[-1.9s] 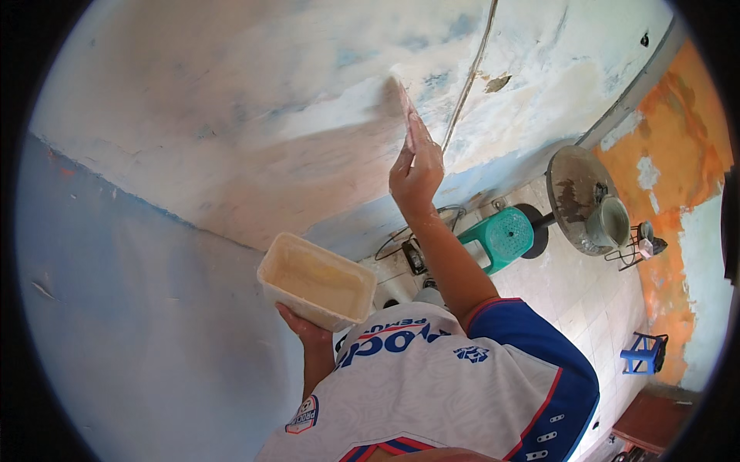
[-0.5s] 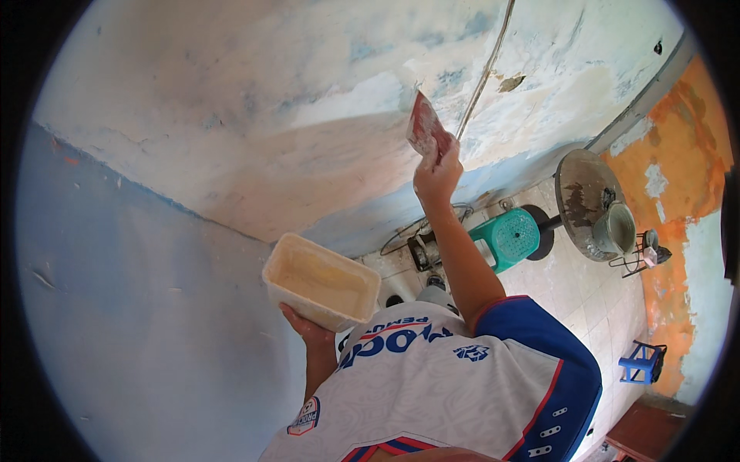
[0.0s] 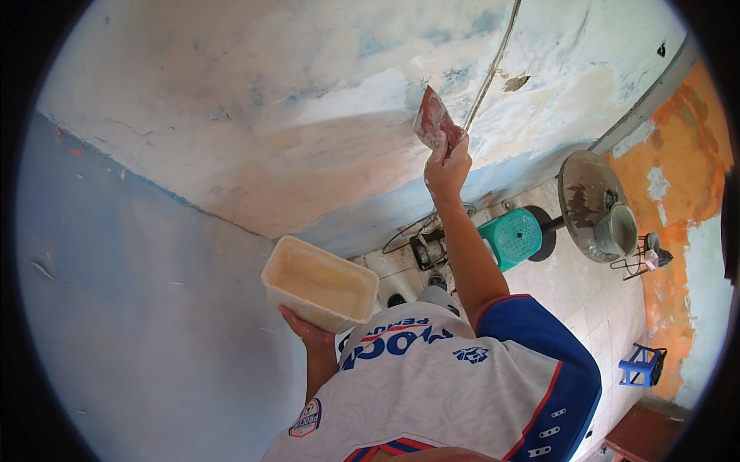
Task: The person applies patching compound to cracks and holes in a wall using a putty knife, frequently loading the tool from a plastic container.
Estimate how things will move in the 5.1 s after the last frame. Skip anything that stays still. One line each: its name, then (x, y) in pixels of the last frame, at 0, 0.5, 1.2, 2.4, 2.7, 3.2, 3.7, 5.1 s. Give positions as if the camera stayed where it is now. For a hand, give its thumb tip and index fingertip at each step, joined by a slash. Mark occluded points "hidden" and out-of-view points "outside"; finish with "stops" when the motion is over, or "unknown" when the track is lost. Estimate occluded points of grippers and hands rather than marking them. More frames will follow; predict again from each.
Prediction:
red putty knife: (436, 122) (437, 119) (451, 113) (449, 100) (450, 102) (461, 78) (450, 82) (431, 75)
right hand: (442, 136)/(448, 128) (444, 133)/(450, 125) (451, 127)/(459, 120) (455, 111)/(464, 104) (457, 111)/(471, 106) (446, 106)/(459, 83) (430, 105)/(442, 84) (418, 106)/(426, 82)

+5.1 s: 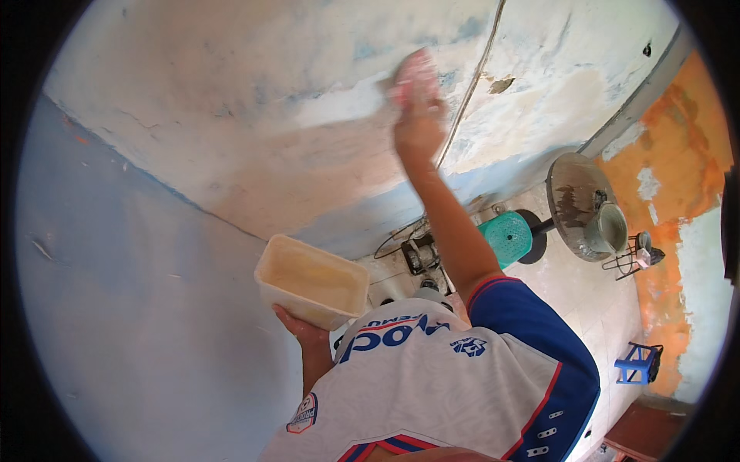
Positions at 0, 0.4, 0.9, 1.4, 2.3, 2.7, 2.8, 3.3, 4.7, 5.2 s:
red putty knife: (416, 79) (432, 88) (426, 100) (424, 102) (437, 95) (425, 90) (372, 118) (351, 131) (402, 118) (422, 122)
rectangular plastic container of compound: (312, 281) (312, 277) (312, 272) (310, 269) (311, 273) (308, 282) (310, 282) (330, 277) (283, 257) (285, 259)
right hand: (405, 108)/(411, 85) (418, 121)/(424, 91) (420, 124)/(427, 93) (424, 130)/(423, 95) (424, 121)/(430, 91) (416, 121)/(419, 93) (390, 141)/(383, 113) (377, 144)/(372, 116) (407, 139)/(405, 109) (415, 139)/(419, 116)

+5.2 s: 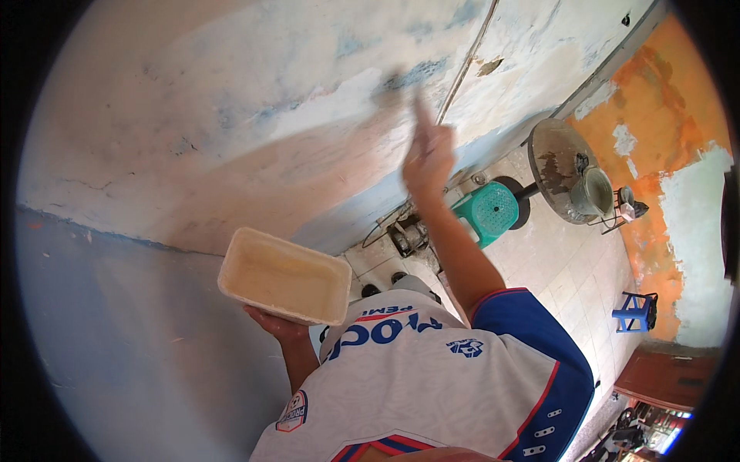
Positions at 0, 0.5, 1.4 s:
red putty knife: (421, 114) (449, 98) (355, 120)
right hand: (414, 133)/(418, 107) (425, 125)/(439, 98) (377, 156)/(374, 126)

